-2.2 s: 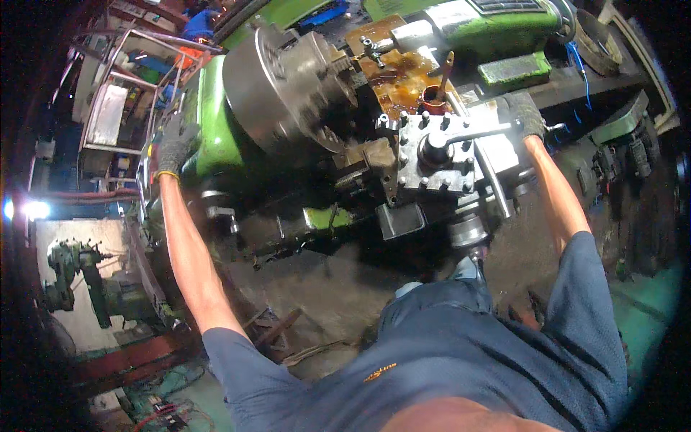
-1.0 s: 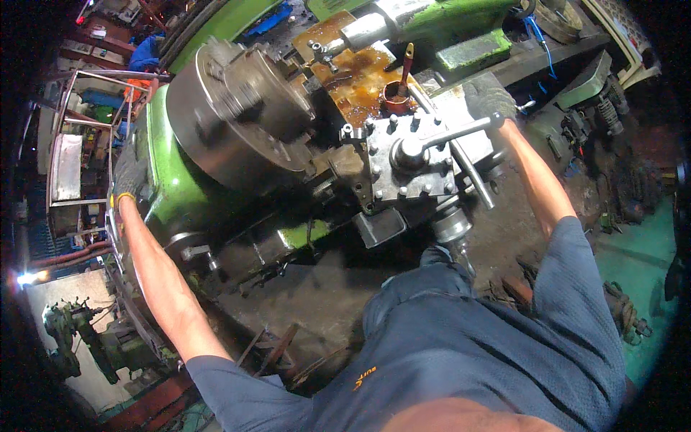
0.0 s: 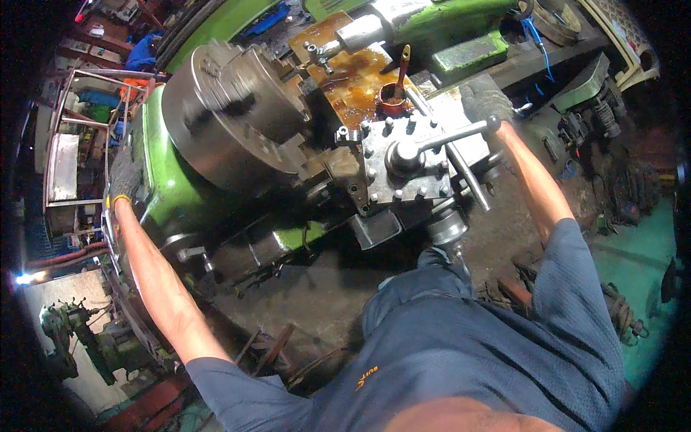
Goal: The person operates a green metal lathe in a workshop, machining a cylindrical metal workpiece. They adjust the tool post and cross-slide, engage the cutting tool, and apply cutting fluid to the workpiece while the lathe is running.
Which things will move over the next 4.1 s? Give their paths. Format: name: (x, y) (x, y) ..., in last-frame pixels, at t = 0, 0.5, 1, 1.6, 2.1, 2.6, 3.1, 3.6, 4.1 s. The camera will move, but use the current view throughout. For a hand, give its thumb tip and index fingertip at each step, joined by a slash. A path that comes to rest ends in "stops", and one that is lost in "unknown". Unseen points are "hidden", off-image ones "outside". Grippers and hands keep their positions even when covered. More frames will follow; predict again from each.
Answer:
left hand: (137, 153)/(128, 139) (141, 152)/(129, 141) (150, 136)/(142, 122) (139, 147)/(132, 130) (145, 143)/(137, 139) (133, 165)/(121, 149) (148, 146)/(137, 137) (144, 152)/(132, 142) (144, 157)/(131, 144)

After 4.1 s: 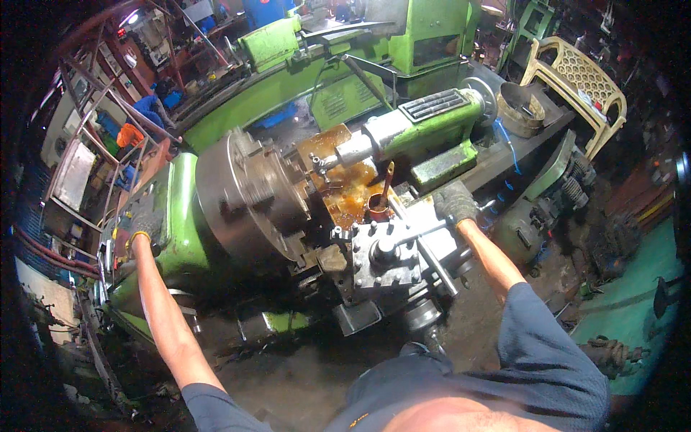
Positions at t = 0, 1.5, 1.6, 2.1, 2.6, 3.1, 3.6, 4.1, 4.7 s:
left hand: (159, 210)/(149, 193) (153, 203)/(146, 180) (155, 200)/(149, 174) (142, 252)/(133, 245) (288, 332)/(282, 334) (293, 328)/(298, 330) stops

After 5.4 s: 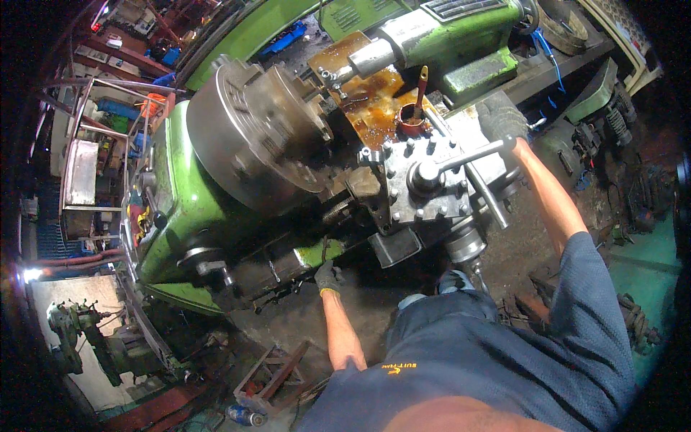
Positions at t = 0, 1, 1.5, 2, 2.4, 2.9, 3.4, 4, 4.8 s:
thin bent metal control lever with knob: (324, 253) (324, 252) (323, 253) (323, 255) (322, 254) (322, 253) (323, 253) (333, 258) (342, 264)
left hand: (329, 259)/(331, 265) (328, 260)/(331, 265) (328, 259)/(330, 265) (328, 259)/(331, 266) (329, 260)/(331, 265) (328, 259)/(332, 266) (330, 258)/(332, 265) (349, 270)/(351, 275) (360, 289)/(357, 290)

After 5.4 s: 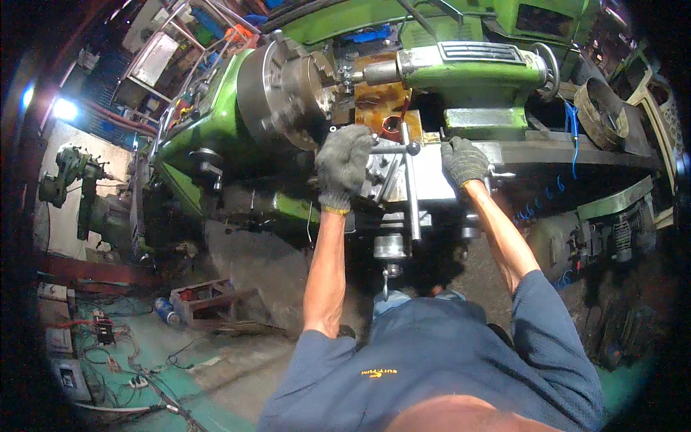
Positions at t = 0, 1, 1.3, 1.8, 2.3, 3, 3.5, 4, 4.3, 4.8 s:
left hand: (366, 140)/(364, 134) (385, 138)/(380, 144) (385, 141)/(385, 138) stops

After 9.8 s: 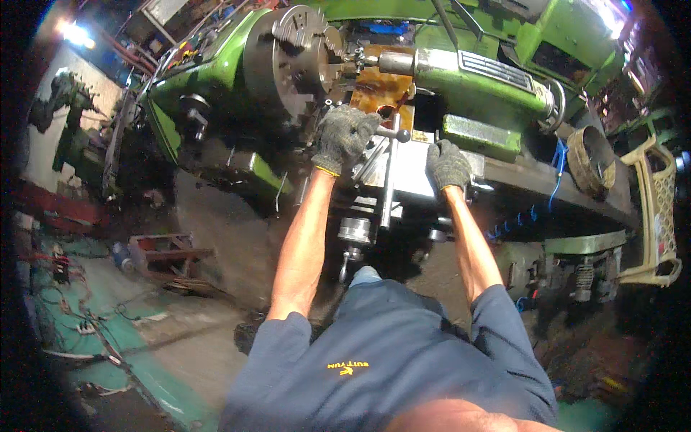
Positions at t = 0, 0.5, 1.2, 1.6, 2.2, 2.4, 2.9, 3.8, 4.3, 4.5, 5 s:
left hand: (376, 120)/(371, 126) (367, 123)/(366, 122) (364, 121)/(365, 121) (364, 123)/(364, 121) (364, 123)/(365, 121) (364, 121)/(365, 121) (368, 119)/(363, 122) (367, 122)/(366, 121) (364, 125)/(364, 120) (366, 133)/(365, 128) (393, 140)/(378, 129)
right hand: (436, 147)/(442, 149) (434, 147)/(442, 149) (432, 147)/(439, 148) (433, 147)/(439, 149) (434, 147)/(439, 148) (434, 147)/(439, 148) (435, 146)/(439, 147) (435, 147)/(439, 149) (440, 147)/(444, 144) (491, 139)/(494, 138) (562, 100)/(572, 105)

